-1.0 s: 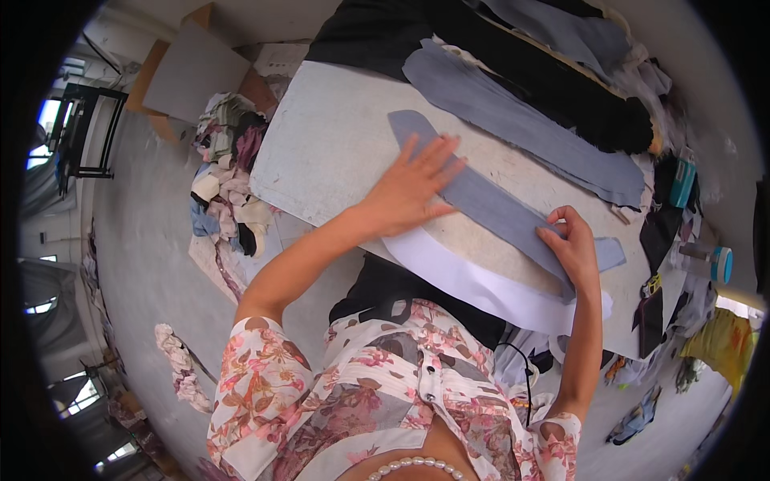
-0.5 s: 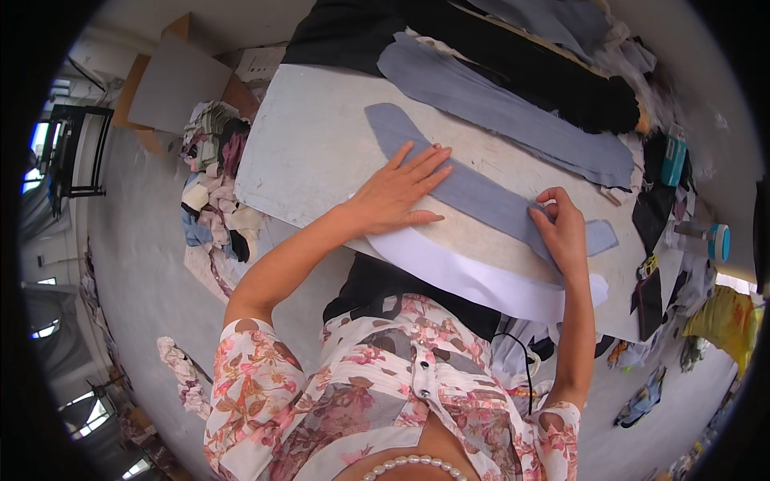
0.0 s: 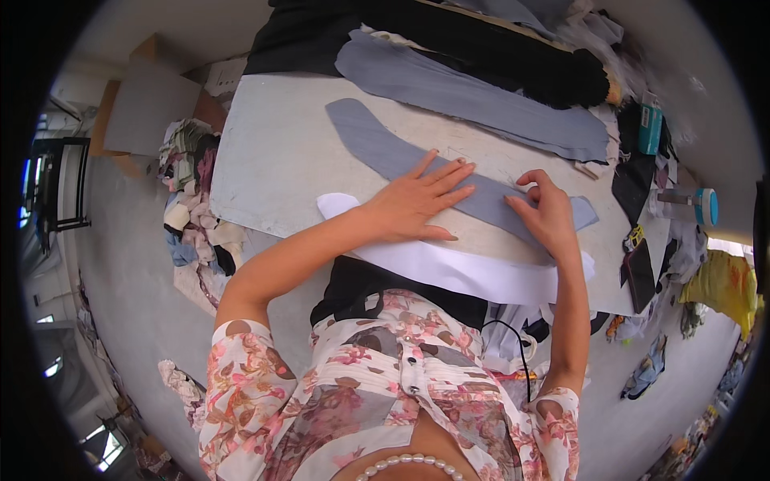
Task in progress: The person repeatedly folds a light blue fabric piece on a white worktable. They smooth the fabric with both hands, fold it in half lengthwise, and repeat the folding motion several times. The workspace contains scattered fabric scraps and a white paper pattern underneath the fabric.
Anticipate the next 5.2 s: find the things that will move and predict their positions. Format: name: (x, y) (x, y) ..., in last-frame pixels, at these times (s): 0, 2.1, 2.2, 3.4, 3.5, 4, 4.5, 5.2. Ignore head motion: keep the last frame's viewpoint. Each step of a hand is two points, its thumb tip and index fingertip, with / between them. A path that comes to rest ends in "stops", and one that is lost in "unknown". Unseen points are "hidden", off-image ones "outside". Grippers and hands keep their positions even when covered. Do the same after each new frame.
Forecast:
light blue curved fabric strip: (479, 198) (410, 236) (410, 236) (410, 236) (410, 236) (410, 236) hidden hidden
sheer white interfacing strip: (455, 269) (455, 269) (455, 269) (412, 248) (426, 241) (547, 219) (431, 181) (429, 177)
left hand: (452, 241)/(472, 186) (480, 231)/(485, 197) (439, 210)/(442, 186) (370, 195)/(384, 190) (375, 182)/(390, 176) (458, 148)/(460, 145) (350, 126)/(346, 129) (348, 121)/(341, 97)
right hand: (513, 200)/(524, 184) (512, 191)/(513, 186) (478, 199)/(480, 191) (384, 241)/(385, 179) (426, 251)/(422, 192) (628, 283)/(637, 259) (505, 216)/(510, 197) (494, 201)/(499, 181)

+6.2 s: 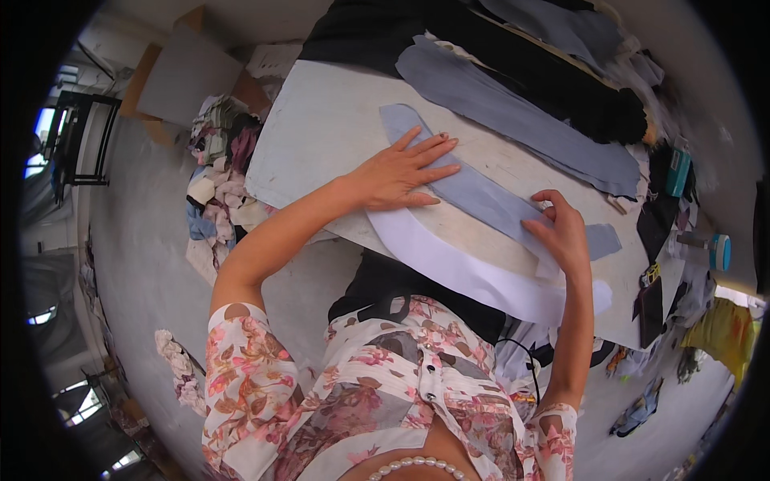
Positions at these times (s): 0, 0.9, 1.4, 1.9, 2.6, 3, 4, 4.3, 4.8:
sheer white interfacing strip: (476, 196) (464, 181) (470, 185) (478, 194) (478, 192) (471, 186) (500, 197) stops
light blue curved fabric strip: (520, 118) (520, 118) (520, 118) (520, 118) (520, 118) (520, 118) (520, 118) (531, 122) (537, 129)
right hand: (527, 226)/(538, 202) (548, 231)/(559, 209) (572, 238)/(584, 216) (602, 251)/(612, 235) (611, 245)/(618, 241) (600, 224)/(598, 226) (443, 81)/(448, 74) (441, 64)/(444, 62) (442, 73)/(445, 37)

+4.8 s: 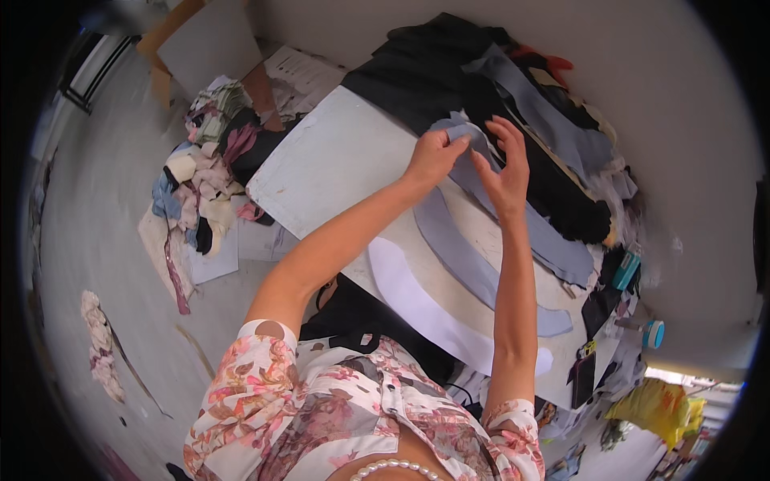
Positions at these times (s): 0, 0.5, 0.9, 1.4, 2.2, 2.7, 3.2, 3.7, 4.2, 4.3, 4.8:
light blue curved fabric strip: (532, 224) (557, 227) (472, 289) (470, 273) (472, 273) (476, 266) (483, 272) (485, 271) (473, 253) (472, 252) (479, 263)
left hand: (470, 139)/(473, 145) (530, 154)/(532, 155) (429, 200)/(424, 204) (420, 187)/(412, 186) (428, 246)/(444, 210) (430, 246)/(443, 204) (445, 281)/(467, 238) (444, 293)/(470, 249) (477, 328)/(510, 296) (473, 326)/(506, 296) (485, 345)/(520, 313)
right hand: (476, 156)/(489, 128) (591, 291)/(597, 287) (516, 343)/(528, 336) (512, 323)/(525, 317) (508, 316)/(521, 308) (511, 305)/(522, 296) (517, 305)/(527, 296) (521, 303)/(531, 294) (520, 307)/(532, 296) (526, 313)/(537, 302) (537, 319)/(548, 307)

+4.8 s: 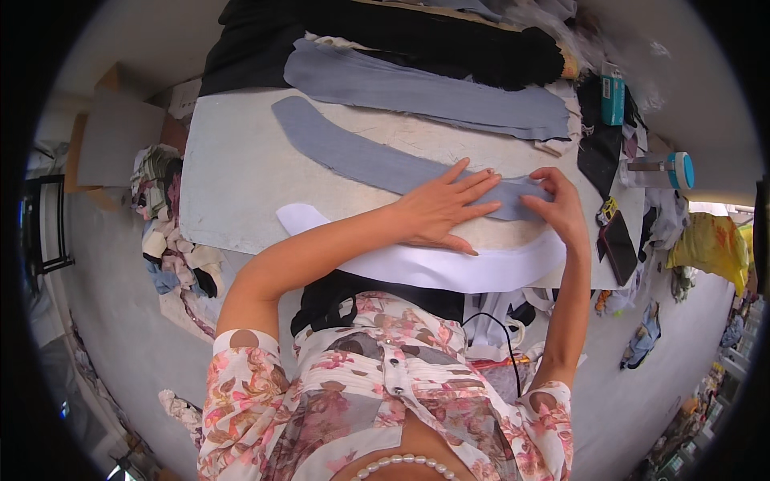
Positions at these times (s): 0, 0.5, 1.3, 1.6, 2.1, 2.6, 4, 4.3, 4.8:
light blue curved fabric strip: (404, 173) (399, 173) (346, 190) (346, 190) (346, 190) (346, 190) hidden hidden hidden
sheer white interfacing strip: (421, 266) (421, 266) (421, 266) (428, 251) (402, 252) (399, 258) (386, 175) (382, 177) (395, 178)
left hand: (471, 258)/(498, 201) (471, 258)/(495, 196) (430, 233)/(439, 196) (256, 205)/(259, 195) (311, 212)/(286, 183) (331, 191)/(345, 182) (299, 124)/(292, 128) (303, 128)/(292, 110) (361, 174)/(355, 124)
right hand: (526, 199)/(534, 179) (546, 183)/(557, 173) (479, 188)/(479, 184) (335, 230)/(335, 219) (362, 198)/(360, 197) (369, 249)/(358, 182) (469, 196)/(474, 180) (465, 194)/(469, 177) (465, 190)/(471, 174)

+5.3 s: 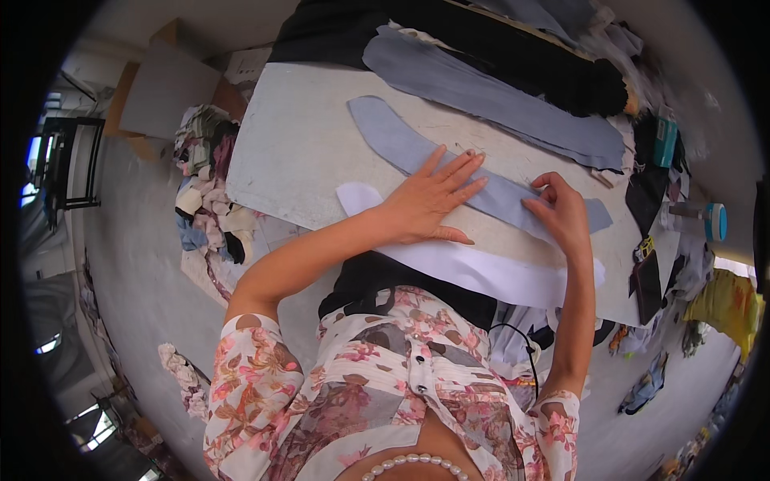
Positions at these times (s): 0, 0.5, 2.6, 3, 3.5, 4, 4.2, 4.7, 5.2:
sheer white interfacing strip: (469, 186) (487, 195) (464, 181) stops
light blue curved fabric strip: (498, 101) (498, 101) (498, 101) (510, 103) (529, 112) (543, 119) (543, 120) (538, 118) (498, 101)
left hand: (463, 240)/(480, 173) (469, 245)/(489, 179) (505, 250)/(517, 195) (411, 129)/(408, 116) (414, 39)/(420, 41) (428, 34)/(436, 40) (421, 30)/(432, 39) (397, 21)/(414, 28) (449, 30)/(447, 24)
right hand: (529, 206)/(538, 188) (540, 209)/(550, 190) (438, 75)/(441, 62) (413, 53)/(417, 51) (427, 53)/(426, 25) (448, 45)/(454, 29) (448, 43)/(453, 35) (453, 39)/(455, 35) (447, 24)/(448, 13)

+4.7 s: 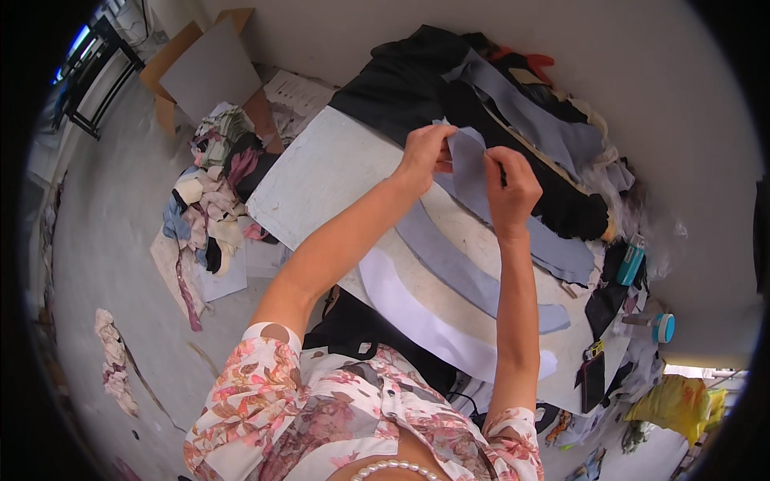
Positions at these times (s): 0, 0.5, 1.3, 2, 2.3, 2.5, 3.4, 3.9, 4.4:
light blue curved fabric strip: (532, 233) (509, 216) (486, 285) (445, 266) (442, 265) (442, 262) (451, 272) stops
left hand: (450, 123)/(459, 133) (490, 149)/(488, 141) (448, 202)/(445, 197) (388, 184)/(380, 185) (389, 185)/(380, 184) (386, 184)/(377, 183) (405, 254)/(415, 208) (415, 292)/(435, 236) (419, 301)/(440, 244)
right hand: (489, 155)/(492, 154) (491, 145)/(495, 136) (546, 350)/(560, 342) (483, 316)/(498, 306) (484, 313)/(499, 302) (481, 312)/(495, 301) (491, 303)/(503, 292) (497, 298)/(508, 289) (501, 300)/(514, 291)

